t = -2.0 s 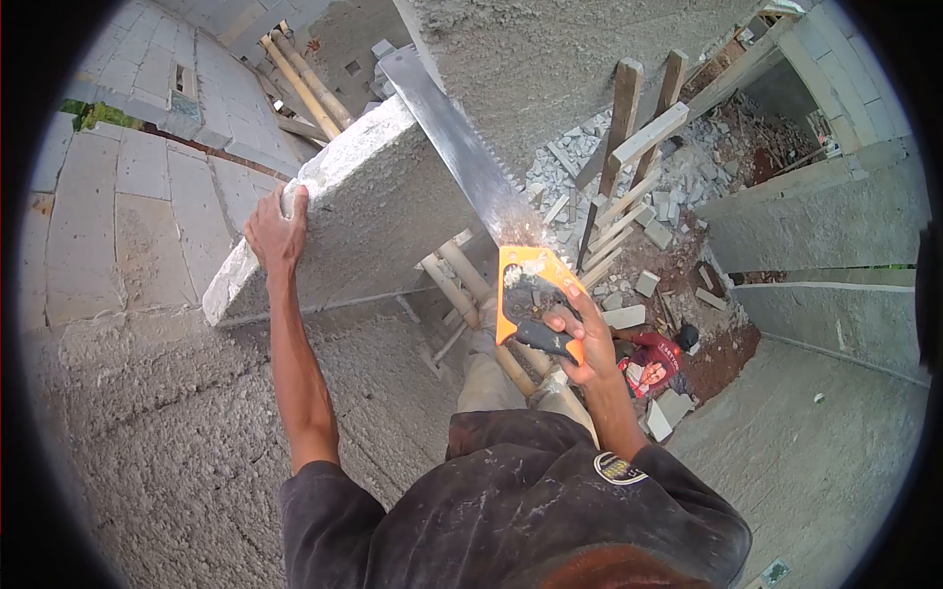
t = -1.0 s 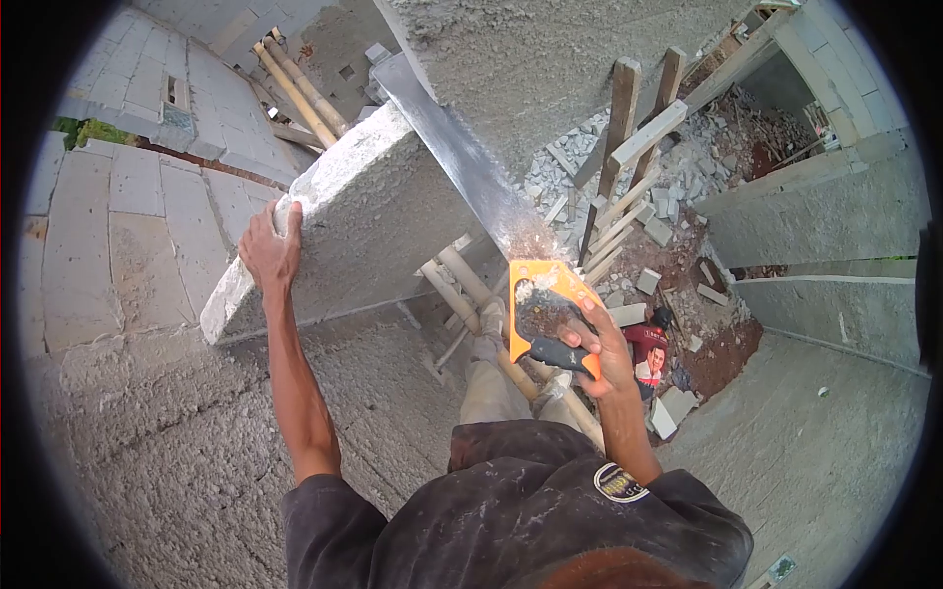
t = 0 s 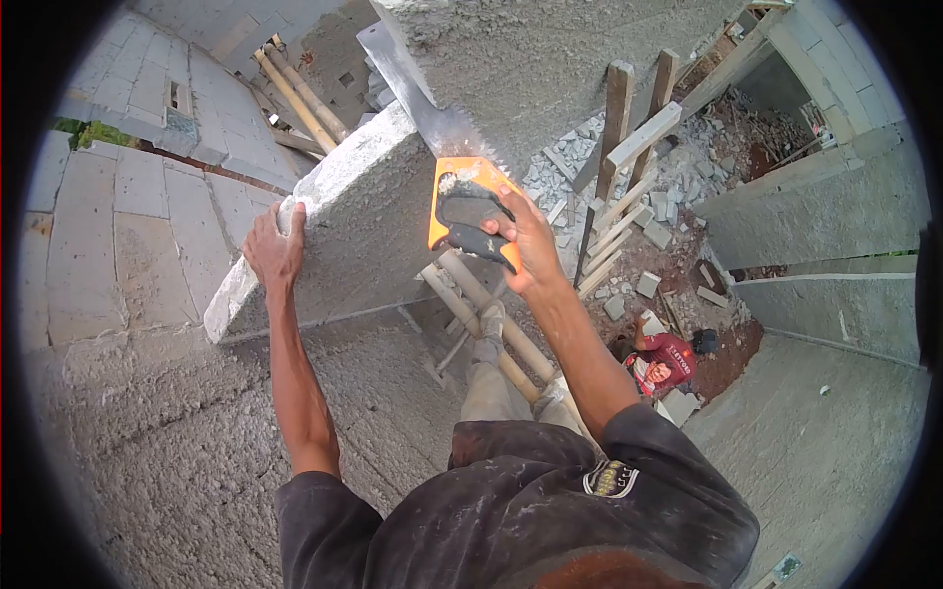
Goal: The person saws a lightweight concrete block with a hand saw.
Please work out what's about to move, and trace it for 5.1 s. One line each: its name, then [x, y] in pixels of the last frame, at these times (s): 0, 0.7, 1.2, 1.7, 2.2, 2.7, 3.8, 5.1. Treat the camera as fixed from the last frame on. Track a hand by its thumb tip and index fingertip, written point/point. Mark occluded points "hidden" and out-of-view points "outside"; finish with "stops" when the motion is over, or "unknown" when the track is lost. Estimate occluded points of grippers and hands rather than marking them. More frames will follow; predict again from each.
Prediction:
hand saw with orange handle: [449, 144] [492, 212] [506, 223] [497, 185] [476, 148] [465, 129] [497, 200] [487, 151]
left hand: [301, 208]/[275, 203] [302, 208]/[276, 203] [301, 208]/[275, 204] [301, 209]/[276, 204] [301, 208]/[276, 203] [302, 209]/[277, 205] [364, 160]/[333, 140] [381, 180]/[337, 153]
right hand: [516, 203]/[502, 199] [555, 272]/[537, 259] [569, 273]/[549, 259] [568, 244]/[549, 235] [539, 209]/[523, 200] [524, 181]/[510, 175] [567, 285]/[544, 281] [536, 212]/[525, 198]

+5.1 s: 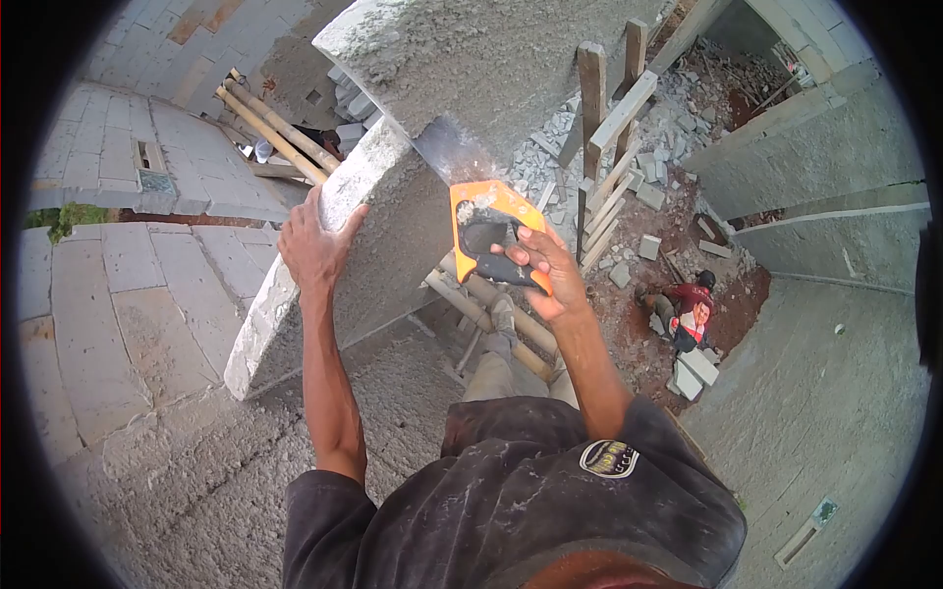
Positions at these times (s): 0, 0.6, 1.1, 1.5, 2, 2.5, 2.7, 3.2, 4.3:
hand saw with orange handle: [469, 177] [513, 217] [504, 191] [521, 216] [499, 172] [457, 156] [445, 158] [429, 172] [438, 173]
left hand: [368, 219]/[317, 198] [366, 210]/[316, 190] [365, 210]/[314, 189] [364, 212]/[314, 191] [360, 213]/[312, 191] [343, 188]/[312, 171] [369, 146]/[346, 130] [405, 154]/[364, 133] [447, 404]/[457, 405]
right hand: [529, 234]/[515, 217] [576, 272]/[560, 248] [562, 250]/[545, 225] [578, 268]/[560, 239] [556, 236]/[539, 211] [513, 172]/[487, 168] [497, 183]/[473, 176] [504, 209]/[461, 200] [546, 377]/[552, 344]

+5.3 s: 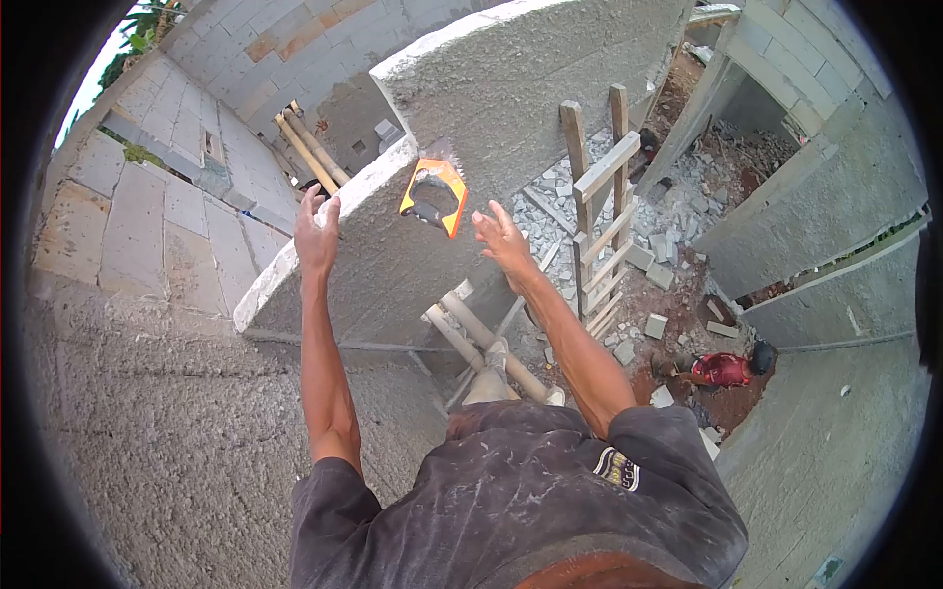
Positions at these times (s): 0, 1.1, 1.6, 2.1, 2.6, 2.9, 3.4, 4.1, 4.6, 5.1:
hand saw with orange handle: [436, 177] [461, 183] [479, 196] [491, 214] [492, 205] [478, 187] [459, 167] [462, 161] [465, 161] [459, 166]
left hand: [339, 201]/[318, 186] [386, 194]/[358, 169] stops
right hand: [478, 218]/[493, 208] [488, 207]/[484, 203] [511, 216]/[505, 213] [526, 234]/[516, 231] [526, 220]/[517, 219] [510, 207]/[502, 207] [482, 177]/[480, 176] [463, 195]/[476, 168] [446, 210]/[438, 176] [452, 204]/[438, 171]

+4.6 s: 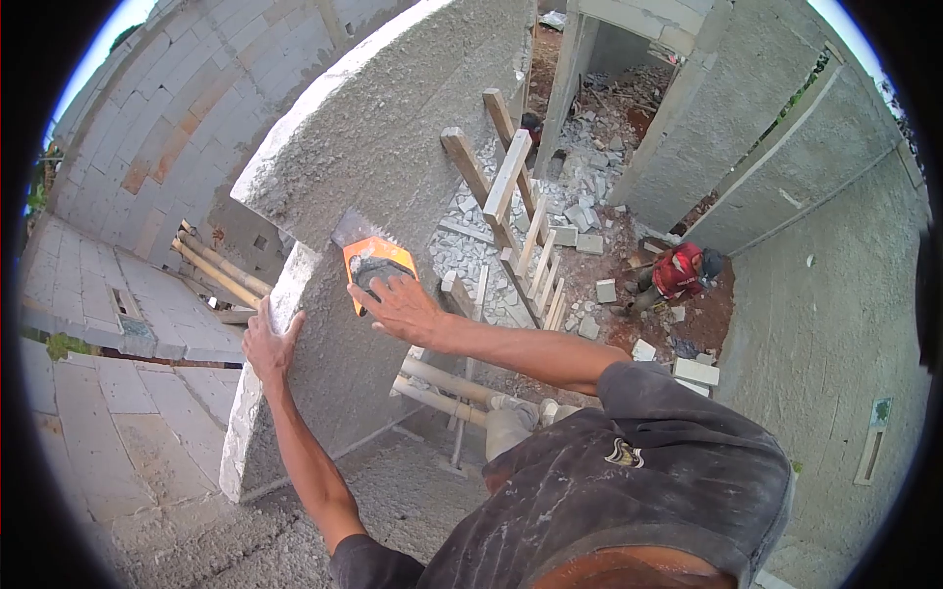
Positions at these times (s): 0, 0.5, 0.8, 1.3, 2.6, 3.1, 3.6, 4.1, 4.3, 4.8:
hand saw with orange handle: [368, 247] [362, 255] [376, 239] [377, 240] [350, 403] [410, 80] [535, 21] [494, 10] [484, 10] [501, 30]
left hand: [303, 316]/[262, 298] [302, 315]/[261, 299] [303, 315]/[261, 302] [302, 315]/[262, 300] [203, 433]/[203, 413] [252, 338]/[227, 334] [320, 259]/[272, 262] [326, 258]/[286, 262] stops
right hand: [371, 312]/[348, 281] [374, 301]/[345, 272] [415, 276]/[378, 255] [419, 288]/[382, 260] [441, 481]/[384, 477] [504, 167]/[502, 128] [585, 62]/[585, 56] [543, 40]/[538, 37] [534, 43]/[531, 39] [554, 70]/[555, 56]

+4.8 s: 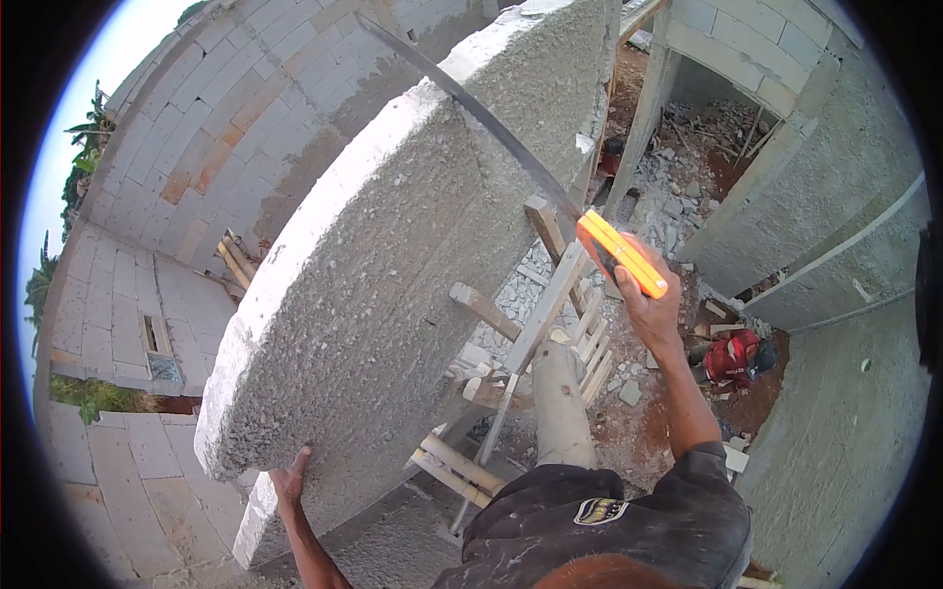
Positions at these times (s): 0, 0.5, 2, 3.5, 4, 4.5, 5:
hand saw with orange handle: [530, 162] [542, 182] [561, 177] [541, 163] [531, 155] [555, 180] [562, 189]
left hand: [309, 449]/[275, 431] [309, 448]/[276, 433] [310, 450]/[281, 440] [226, 465]/[230, 437] stops
right hand: [612, 267]/[622, 231] [620, 275]/[624, 246] [651, 260]/[650, 237] [642, 256]/[638, 237] [616, 217]/[610, 203] [637, 263]/[631, 248] [632, 271]/[628, 255]

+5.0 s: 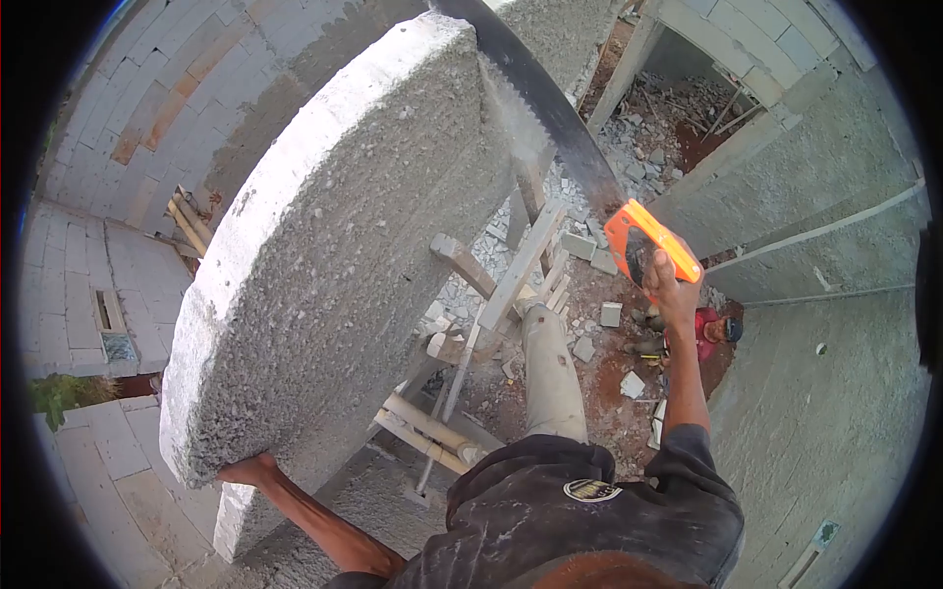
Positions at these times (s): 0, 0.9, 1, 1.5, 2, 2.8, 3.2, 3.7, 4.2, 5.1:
hand saw with orange handle: [575, 144] [570, 179] [540, 131] [520, 97] [534, 135] [577, 198] [550, 162] [547, 150] [551, 164] [533, 116]
right hand: [644, 237]/[635, 220] [622, 278]/[627, 254] [605, 231]/[610, 208] [590, 192]/[592, 173] [597, 223]/[597, 208] [632, 293]/[632, 274] [598, 235]/[603, 212] [603, 228]/[603, 206] [601, 236]/[603, 217] [574, 162]/[578, 142]

